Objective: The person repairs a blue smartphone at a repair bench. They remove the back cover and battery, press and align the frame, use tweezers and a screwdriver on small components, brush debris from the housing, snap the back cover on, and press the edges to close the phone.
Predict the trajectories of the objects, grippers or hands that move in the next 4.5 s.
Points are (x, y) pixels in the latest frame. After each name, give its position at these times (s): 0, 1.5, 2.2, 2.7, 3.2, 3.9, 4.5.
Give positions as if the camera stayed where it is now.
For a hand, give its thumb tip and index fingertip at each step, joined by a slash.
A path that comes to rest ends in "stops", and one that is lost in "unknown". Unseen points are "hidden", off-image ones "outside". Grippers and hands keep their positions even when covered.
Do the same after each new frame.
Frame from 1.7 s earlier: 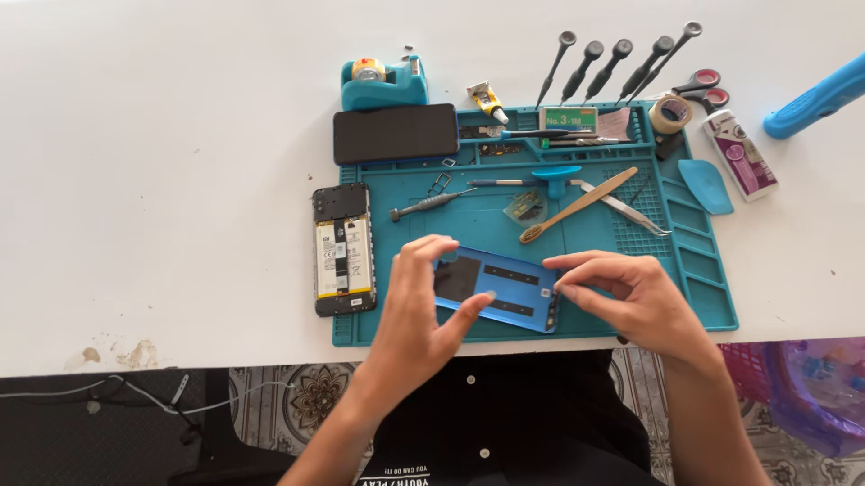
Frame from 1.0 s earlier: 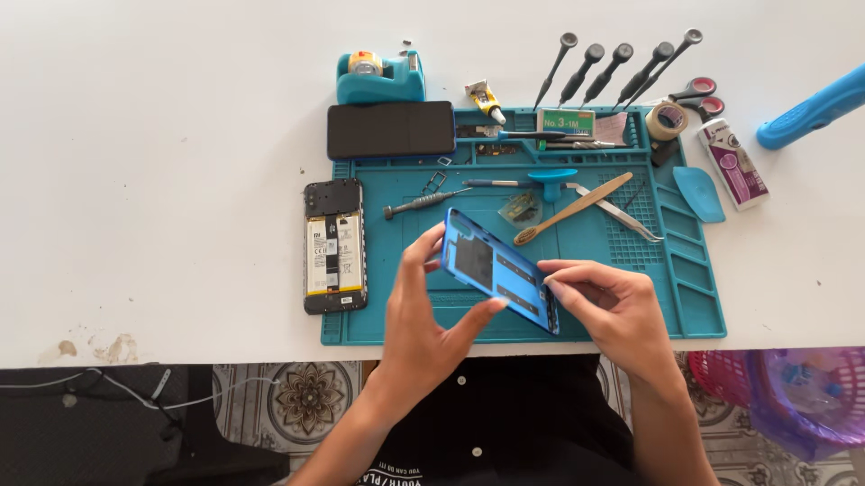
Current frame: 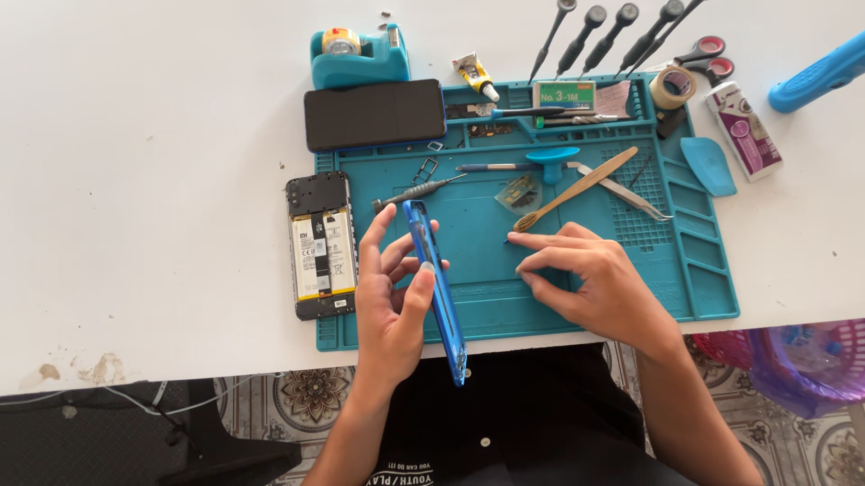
blue phone back cover: (438, 293) (352, 303) (388, 303) (378, 302) (381, 303) (427, 309) (427, 305)
tiny blue side button: (506, 242) (417, 282) (420, 283) (419, 283) hidden hidden hidden
left hand: (429, 268)/(393, 207) (321, 272)/(317, 214) (370, 273)/(351, 218) (356, 273)/(342, 218) (360, 273)/(346, 219) (413, 286)/(397, 224) (412, 280)/(399, 223)
right hand: (532, 283)/(527, 272) (463, 337)/(451, 327) (462, 322)/(452, 313) (454, 331)/(447, 319) (459, 319)/(450, 308) (468, 317)/(457, 303) (465, 313)/(457, 299)

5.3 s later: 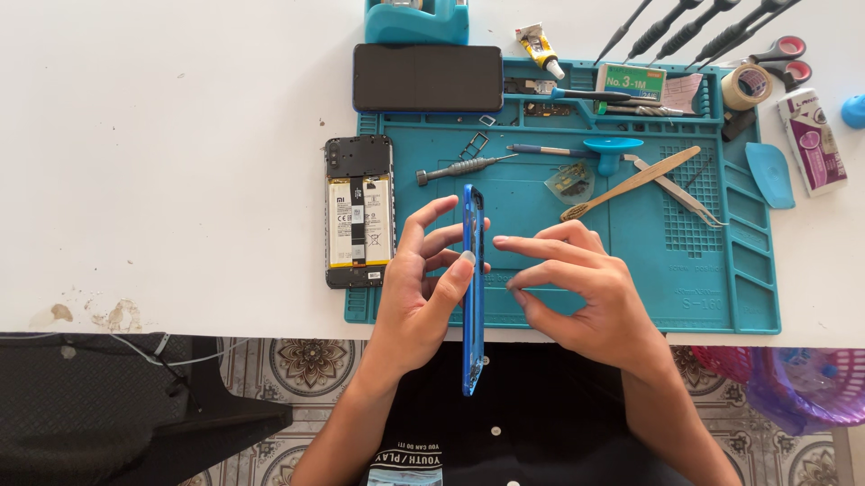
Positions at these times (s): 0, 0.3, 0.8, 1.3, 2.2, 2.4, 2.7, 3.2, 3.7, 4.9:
left hand: (470, 262)/(452, 199) (473, 264)/(454, 200) (469, 264)/(452, 200) (468, 260)/(452, 200) (473, 262)/(452, 198) (474, 261)/(453, 197) (473, 262)/(452, 198) (475, 262)/(454, 197) (478, 263)/(455, 199) (487, 268)/(456, 197)
right hand: (521, 303)/(516, 289) (509, 308)/(505, 292) (508, 315)/(503, 301) (518, 319)/(515, 308) (508, 313)/(507, 302) (508, 315)/(507, 303) (513, 314)/(510, 303) (510, 315)/(507, 301) (508, 315)/(506, 301) (503, 310)/(505, 296)

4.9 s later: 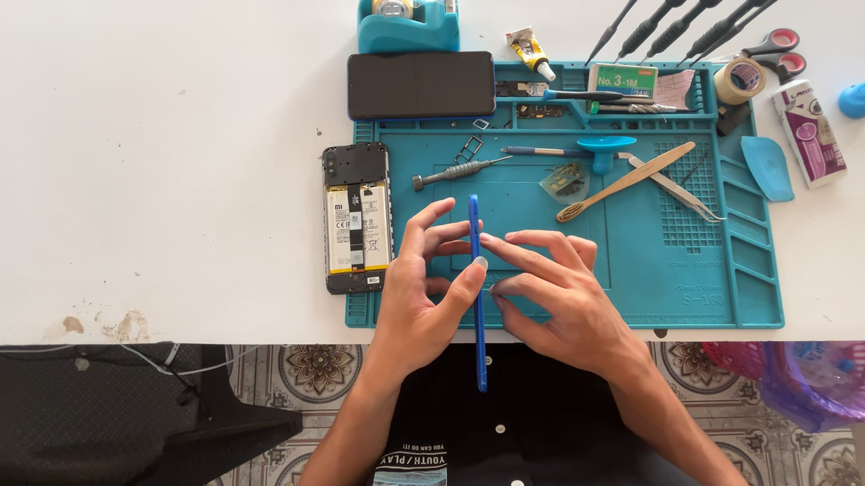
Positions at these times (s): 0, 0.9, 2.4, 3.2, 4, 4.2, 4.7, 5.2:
left hand: (480, 267)/(449, 199) (482, 272)/(448, 202) (480, 273)/(452, 206) (481, 278)/(451, 205) (481, 282)/(457, 210) (483, 285)/(460, 210) (485, 283)/(465, 213) (486, 282)/(469, 216)
right hand: (500, 309)/(502, 296) (500, 303)/(506, 293) (502, 302)/(506, 290) (504, 311)/(508, 303) (503, 267)/(503, 258) (502, 261)/(502, 255) (496, 268)/(499, 259) (496, 269)/(500, 260)

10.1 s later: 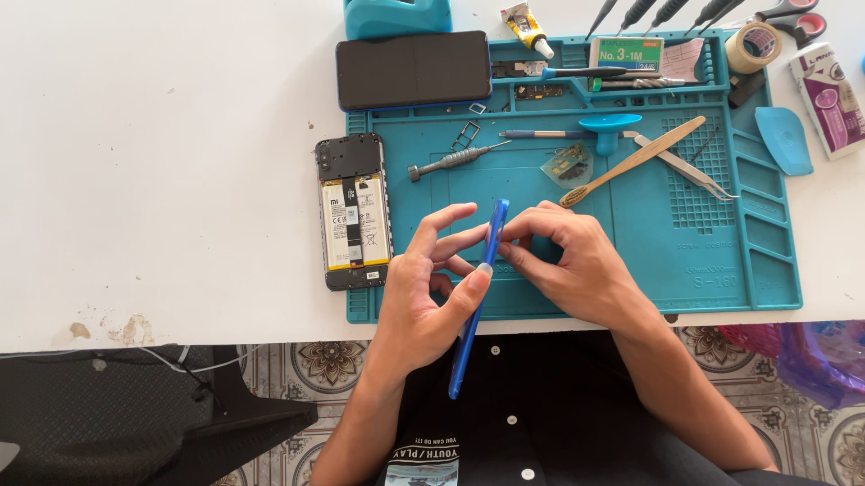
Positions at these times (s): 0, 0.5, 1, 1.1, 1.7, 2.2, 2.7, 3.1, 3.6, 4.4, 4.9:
blue phone back cover: (478, 300) (478, 298) (478, 300) (479, 297) (478, 297) (477, 298) (477, 297) (477, 297) (479, 297) (523, 286) (545, 269)
curved metal tweezers: (680, 163) (680, 163) (680, 163) (680, 163) (680, 163) (680, 163) (680, 163) (680, 163) (680, 163) (726, 143) outside
wooden toothbrush: (634, 159) (634, 159) (634, 159) (634, 159) (634, 159) (634, 159) (634, 159) (634, 159) (634, 159) (666, 171) (660, 147)
left hand: (485, 272)/(469, 206) (484, 268)/(463, 203) (485, 268)/(463, 204) (485, 267)/(463, 203) (483, 267)/(463, 201) (483, 268)/(462, 201) (484, 268)/(462, 203) (484, 267)/(462, 203) (483, 268)/(460, 202) (515, 246)/(494, 190) (540, 230)/(512, 177)
right hand: (502, 252)/(497, 237) (495, 267)/(501, 244) (495, 262)/(500, 248) (496, 258)/(501, 244) (491, 269)/(497, 251) (492, 276)/(492, 263) (495, 266)/(496, 242) (489, 269)/(493, 246) (495, 262)/(498, 247) (740, 174)/(747, 162) outside

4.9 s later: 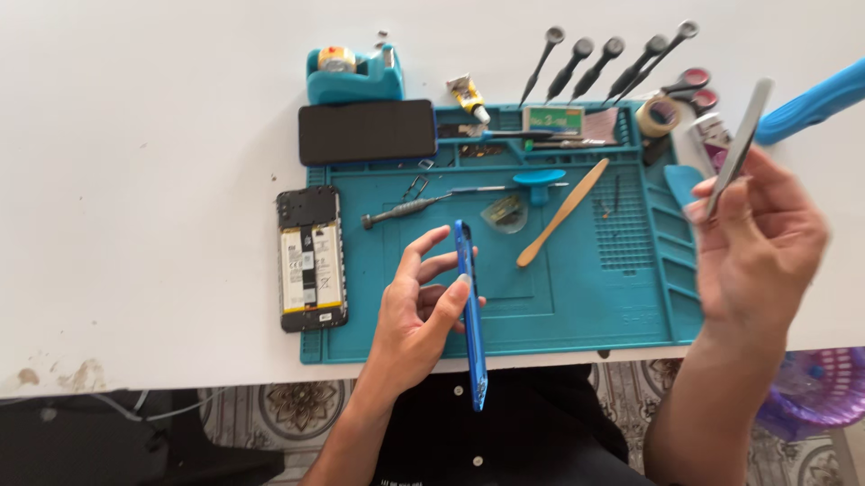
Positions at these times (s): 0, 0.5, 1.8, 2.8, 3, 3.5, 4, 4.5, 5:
blue phone back cover: (472, 316) (471, 329) (469, 341) (468, 336) stops
curved metal tweezers: (737, 153) (543, 249) (529, 247) (525, 259) (522, 261) (506, 283) (505, 288) (509, 296) (504, 301)
left hand: (463, 282)/(445, 233) (469, 301)/(445, 240) (473, 316)/(451, 249) (466, 311)/(443, 248) stops
right hand: (731, 188)/(733, 157) (530, 269)/(525, 246) (510, 267)/(507, 252) (507, 273)/(508, 260) (504, 275)/(506, 262) (489, 292)/(493, 270) (486, 292)/(492, 269) (493, 296)/(498, 279) (487, 301)/(488, 285)

